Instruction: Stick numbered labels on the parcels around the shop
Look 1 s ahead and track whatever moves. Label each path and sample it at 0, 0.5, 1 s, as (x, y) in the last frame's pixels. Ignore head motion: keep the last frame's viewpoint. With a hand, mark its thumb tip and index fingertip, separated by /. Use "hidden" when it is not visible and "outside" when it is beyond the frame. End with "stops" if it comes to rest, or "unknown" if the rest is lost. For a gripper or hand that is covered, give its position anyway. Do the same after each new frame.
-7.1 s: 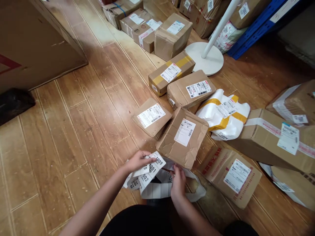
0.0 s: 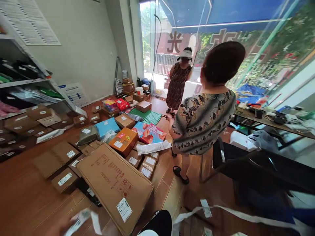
long white strip of numbered labels: hidden (155, 126) (173, 111)

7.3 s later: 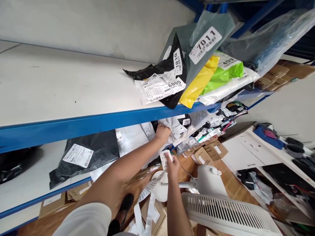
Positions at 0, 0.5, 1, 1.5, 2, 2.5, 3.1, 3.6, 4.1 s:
long white strip of numbered labels: (160, 172) (158, 171) (150, 158) (148, 154) (153, 154) (159, 153) (150, 144) (151, 144) (150, 149)
left hand: (167, 131)/(166, 131) (160, 139)/(157, 133) (149, 135)/(156, 129) (146, 133)/(148, 137) (156, 131)/(156, 131) (146, 148)/(145, 143) (147, 131)/(147, 131) (140, 139)/(142, 134) (149, 139)/(153, 132)
right hand: (167, 153)/(167, 158) (166, 159)/(167, 162) (159, 134)/(160, 134) (156, 134)/(156, 134) (157, 135)/(159, 139) (160, 147)/(162, 150) (153, 131)/(155, 132) stops

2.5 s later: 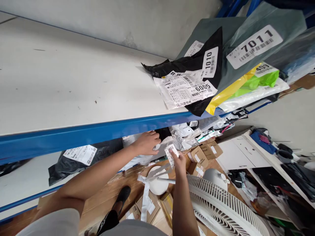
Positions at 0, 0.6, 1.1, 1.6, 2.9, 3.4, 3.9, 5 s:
long white strip of numbered labels: (170, 157) (162, 147) (162, 147) (160, 152) (172, 177) (154, 180) (155, 162) (155, 164)
white number label 1004: hidden hidden hidden hidden (173, 166) (156, 164) (155, 151) (155, 153)
left hand: (158, 152)/(157, 145) (159, 133)/(158, 133) (151, 141)/(154, 136) (159, 141)/(165, 135) (171, 155)/(169, 154) (155, 169)/(155, 168) (152, 153)/(153, 153) (153, 149)/(155, 152)
right hand: (172, 151)/(172, 154) (166, 134)/(167, 135) (166, 137)/(167, 138) (165, 134)/(166, 137) (176, 175)/(176, 180) (161, 161)/(162, 153) (159, 151)/(155, 147) (156, 147)/(156, 146)

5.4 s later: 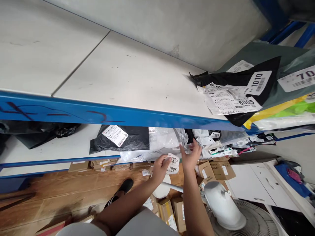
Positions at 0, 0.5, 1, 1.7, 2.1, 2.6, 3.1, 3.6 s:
long white strip of numbered labels: (172, 167) (167, 155) (167, 152) (167, 153) (154, 164) (133, 162) (129, 153) (134, 156)
white number label 1005: (174, 159) (168, 146) (165, 142) stops
white number label 1006: (172, 169) (168, 155) (167, 150) (168, 151) (154, 152) (135, 154) (128, 144) (132, 144)
left hand: (171, 158)/(171, 160) (164, 146)/(166, 145) (167, 144)/(166, 143) (168, 144)/(168, 144) (157, 163)/(160, 165) (133, 150)/(134, 154) (122, 142)/(128, 148) (135, 153)/(134, 154)
right hand: (184, 147)/(188, 142) (170, 145)/(171, 143) (170, 138)/(168, 139) (168, 139)/(167, 140) (165, 138)/(168, 134) (136, 149)/(136, 150) (132, 141)/(132, 142) (135, 140)/(134, 141)

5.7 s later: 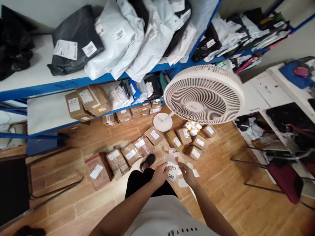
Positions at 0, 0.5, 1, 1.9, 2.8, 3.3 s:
long white strip of numbered labels: (172, 173) (154, 160) (159, 148) (158, 155) (152, 159) (151, 159)
white number label 1001: (173, 168) (153, 155) (157, 143) (162, 143) hidden hidden
left hand: (172, 166)/(170, 172) (152, 153)/(154, 156) (154, 142)/(157, 143) (157, 154)/(157, 155) (150, 155)/(151, 155) (150, 156)/(150, 156)
right hand: (177, 164)/(174, 161) (153, 153)/(154, 152) (157, 141)/(158, 142) (160, 142)/(161, 141) (150, 155)/(150, 155) (149, 156)/(150, 155)

